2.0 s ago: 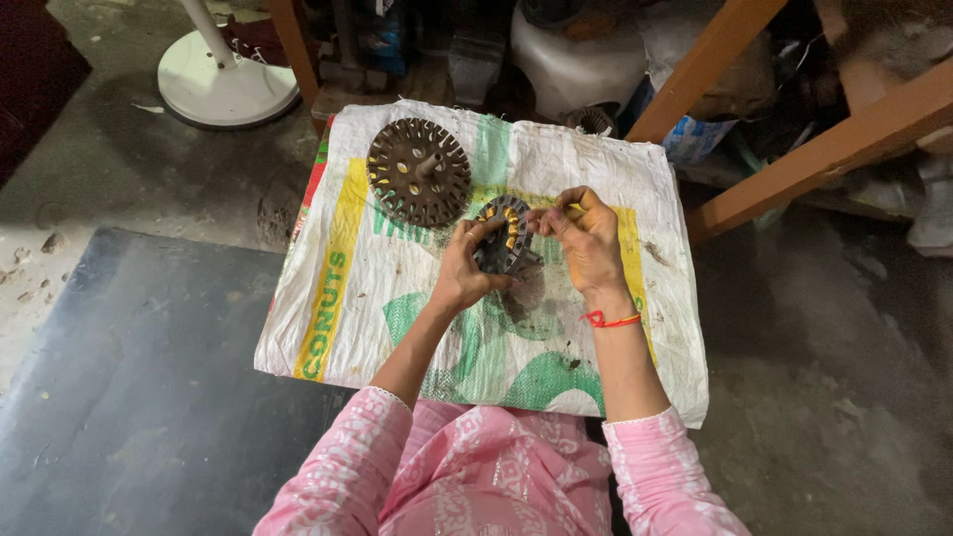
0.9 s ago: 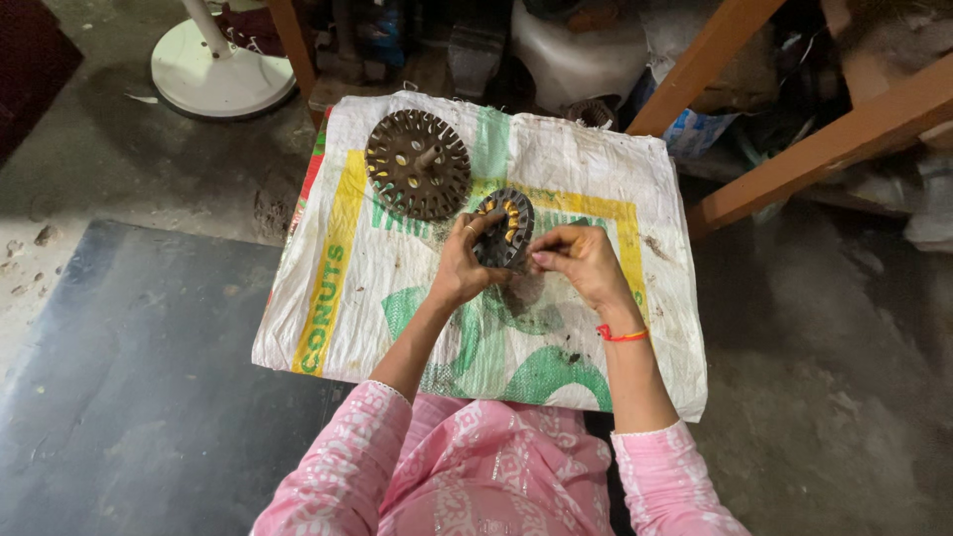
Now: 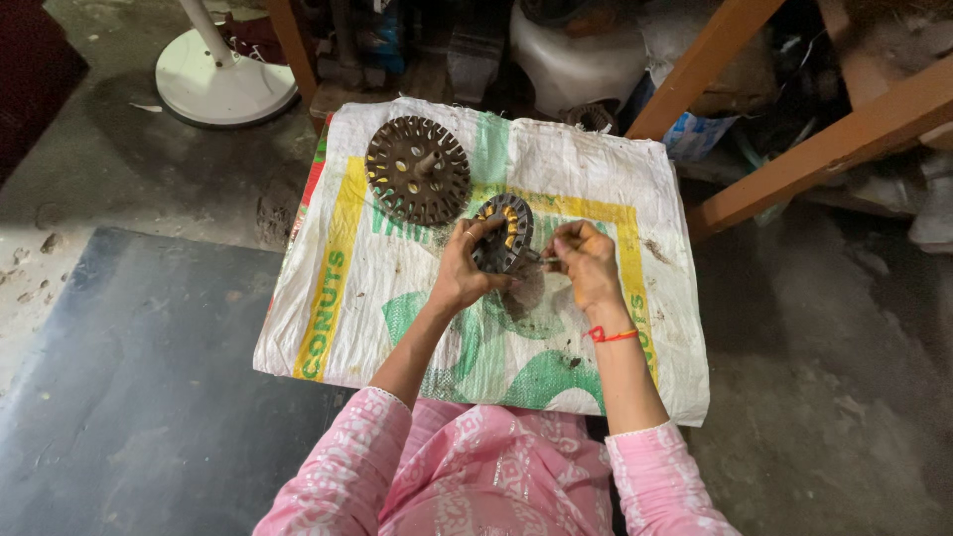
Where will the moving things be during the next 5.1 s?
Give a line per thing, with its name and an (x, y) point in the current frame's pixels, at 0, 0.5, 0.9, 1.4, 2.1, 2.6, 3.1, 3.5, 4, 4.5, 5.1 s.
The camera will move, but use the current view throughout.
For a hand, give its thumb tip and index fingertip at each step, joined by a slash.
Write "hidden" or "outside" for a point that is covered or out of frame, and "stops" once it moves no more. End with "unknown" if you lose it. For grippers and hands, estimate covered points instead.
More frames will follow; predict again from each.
small bundle of copper wire: (552, 247) (541, 223) (528, 231) (517, 219) (520, 214) (520, 215) (520, 218) (520, 218) (545, 229) (533, 241) (530, 262)
left hand: (515, 288)/(502, 223) (527, 274)/(505, 215) (535, 267)/(514, 219) (502, 227)/(511, 218) (516, 219)/(516, 221) (513, 223)/(515, 226) (516, 223)/(515, 227) (501, 216)/(510, 218) (502, 272)/(481, 230) (499, 271)/(479, 201) (496, 270)/(480, 202)
right hand: (557, 241)/(556, 236) (546, 218)/(547, 208) (533, 230)/(539, 223) (529, 222)/(532, 217) (521, 243)/(526, 209) (528, 223)/(529, 214) (525, 230)/(528, 213) (535, 220)/(536, 214) (549, 227)/(543, 219) (516, 250)/(531, 230) (533, 257)/(532, 248)

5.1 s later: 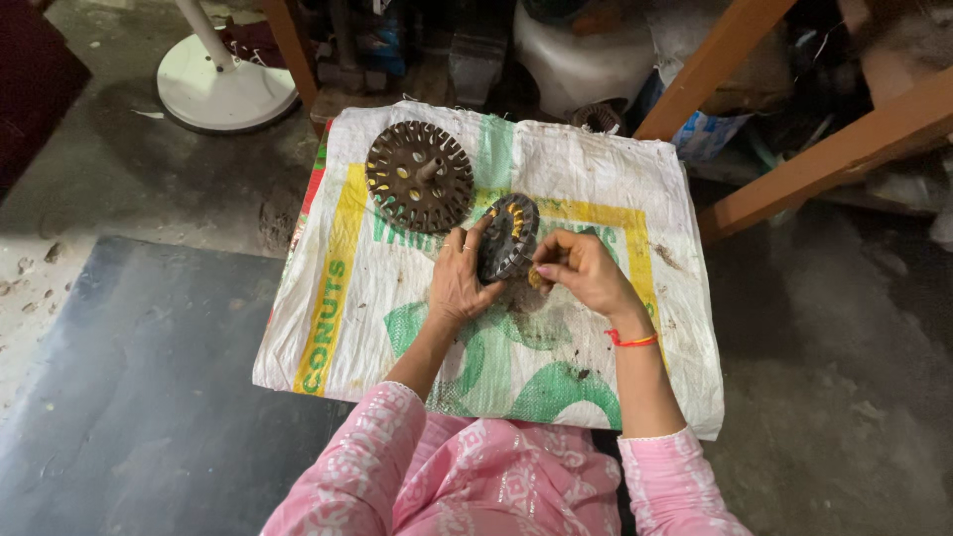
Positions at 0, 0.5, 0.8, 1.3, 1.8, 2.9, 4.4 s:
small bundle of copper wire: (536, 275) (510, 239) (530, 237) (550, 237) (552, 228) (531, 235) (548, 234)
right hand: (539, 270)/(538, 262) (514, 230)/(513, 231) (543, 229)/(553, 222) (547, 239)/(545, 225) (563, 232)/(554, 229) (535, 227)/(545, 229) (551, 234)/(549, 233)

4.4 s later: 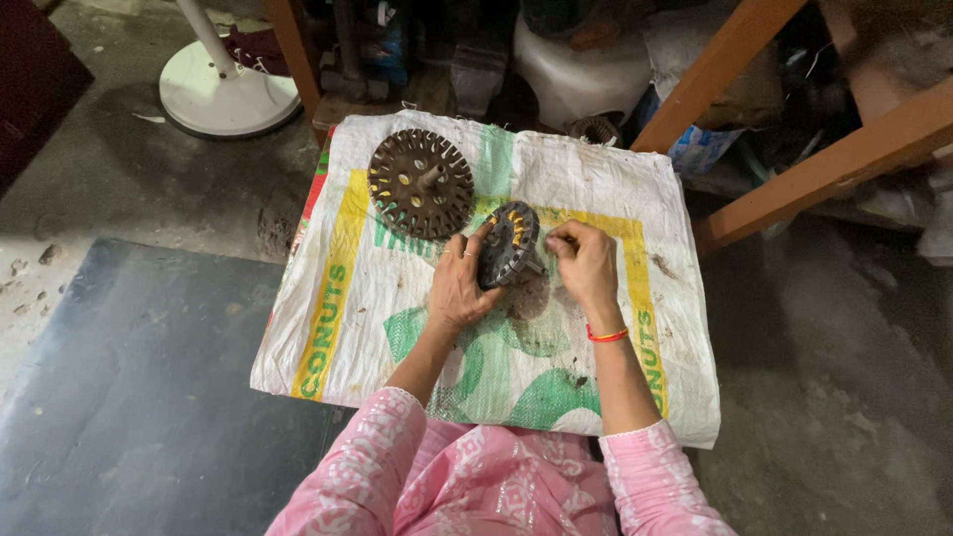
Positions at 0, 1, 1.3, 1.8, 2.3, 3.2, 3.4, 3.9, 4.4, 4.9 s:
small bundle of copper wire: (548, 240) (539, 241) (541, 252) (549, 232) (536, 219) hidden hidden (545, 254) (549, 246) (542, 211)
right hand: (551, 240)/(549, 239) (536, 247)/(538, 237) (535, 256)/(541, 247) (552, 236)/(556, 232) (535, 218)/(546, 224) (547, 239)/(548, 242) (541, 251)/(546, 262) (550, 256)/(549, 246) (555, 246)/(555, 239) (551, 210)/(554, 208)

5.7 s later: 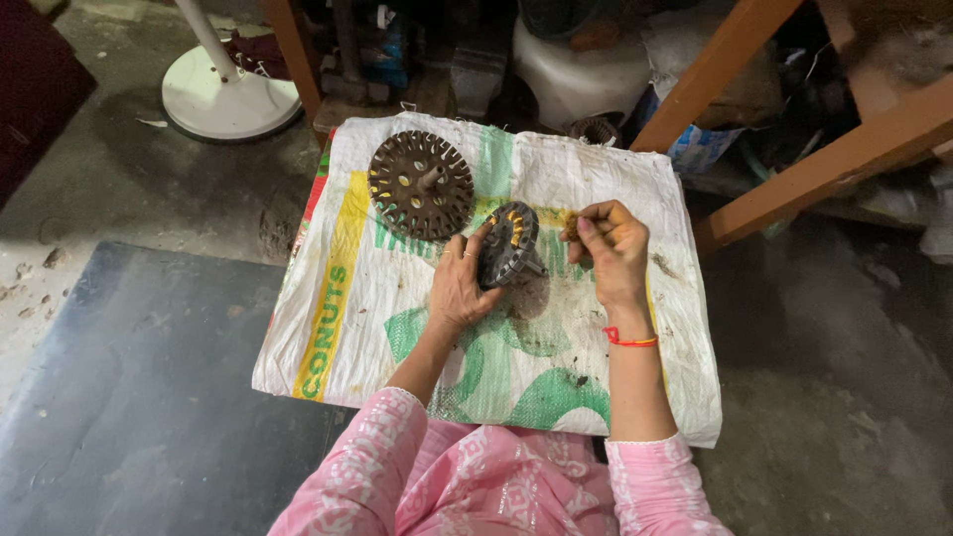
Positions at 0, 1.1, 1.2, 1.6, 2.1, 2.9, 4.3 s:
small bundle of copper wire: (570, 220) (548, 244) (545, 244) (543, 244) hidden hidden hidden
left hand: (498, 289)/(485, 221) (531, 274)/(507, 225) (537, 268)/(509, 223) (512, 242)/(493, 209) (530, 272)/(504, 223) (526, 271)/(504, 224) (524, 269)/(511, 230)
right hand: (580, 219)/(578, 220) (558, 241)/(552, 236) (553, 243)/(553, 232) (554, 247)/(553, 241) (547, 243)/(548, 236) (535, 249)/(536, 257) (540, 244)/(532, 250)

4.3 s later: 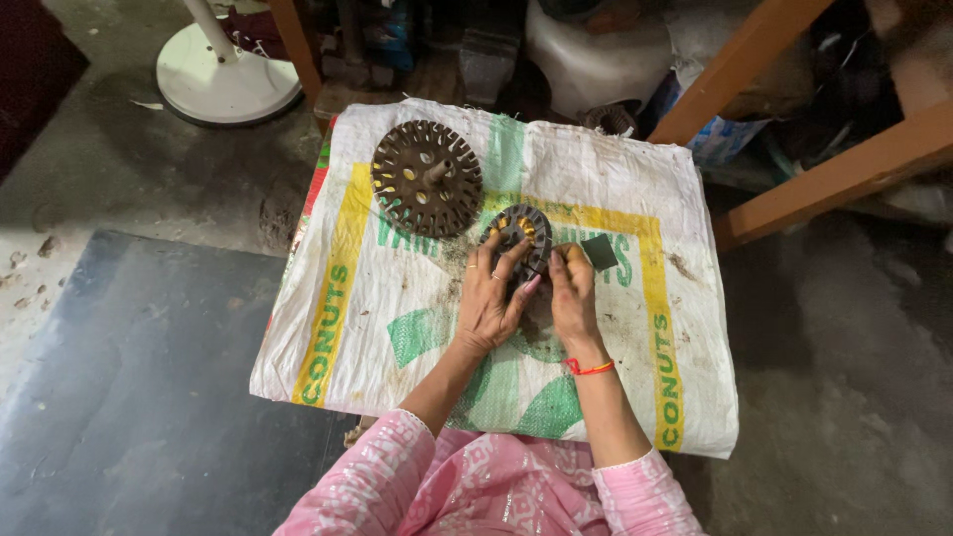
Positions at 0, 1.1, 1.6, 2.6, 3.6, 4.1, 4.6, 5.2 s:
left hand: (536, 281)/(523, 238) (525, 257)/(521, 244) (521, 247)/(517, 257) (525, 249)/(522, 242) (527, 232)/(515, 233) (551, 291)/(527, 222) (495, 274)/(512, 236) (495, 279)/(505, 237)
right hand: (553, 252)/(545, 258) (541, 208)/(522, 206) (541, 210)/(521, 209) (544, 210)/(523, 206) (555, 245)/(550, 243) (547, 250)/(546, 245) (513, 266)/(515, 250) (512, 249)/(527, 238)

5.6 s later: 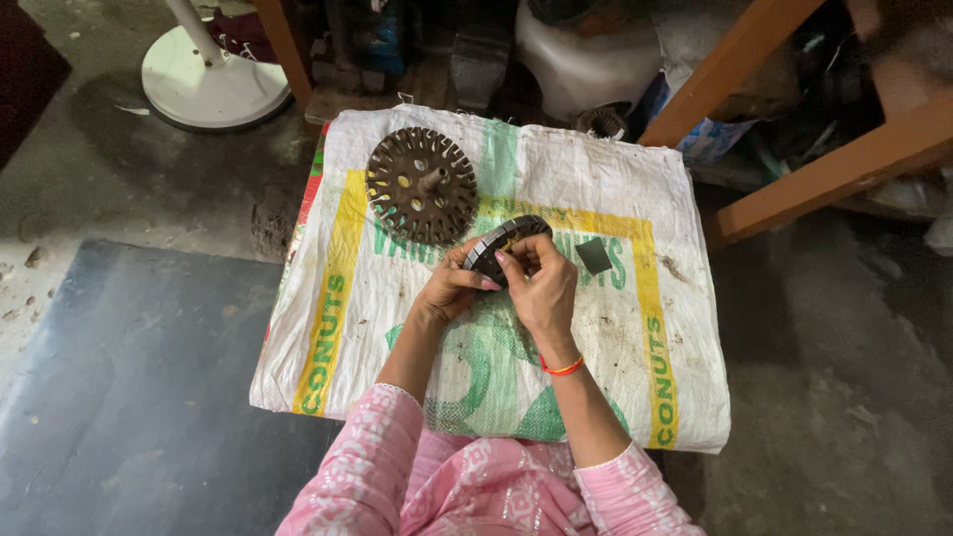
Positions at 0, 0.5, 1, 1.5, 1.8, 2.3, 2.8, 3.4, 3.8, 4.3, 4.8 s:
right hand: (499, 253)/(515, 253) (507, 253)/(513, 255) (495, 253)/(504, 245) (494, 249)/(504, 247) (498, 245)/(505, 242) (496, 245)/(503, 244) (497, 243)/(507, 243) (521, 240)/(523, 230) (520, 239)/(523, 234) (519, 237)/(522, 238) (521, 228)/(528, 232)

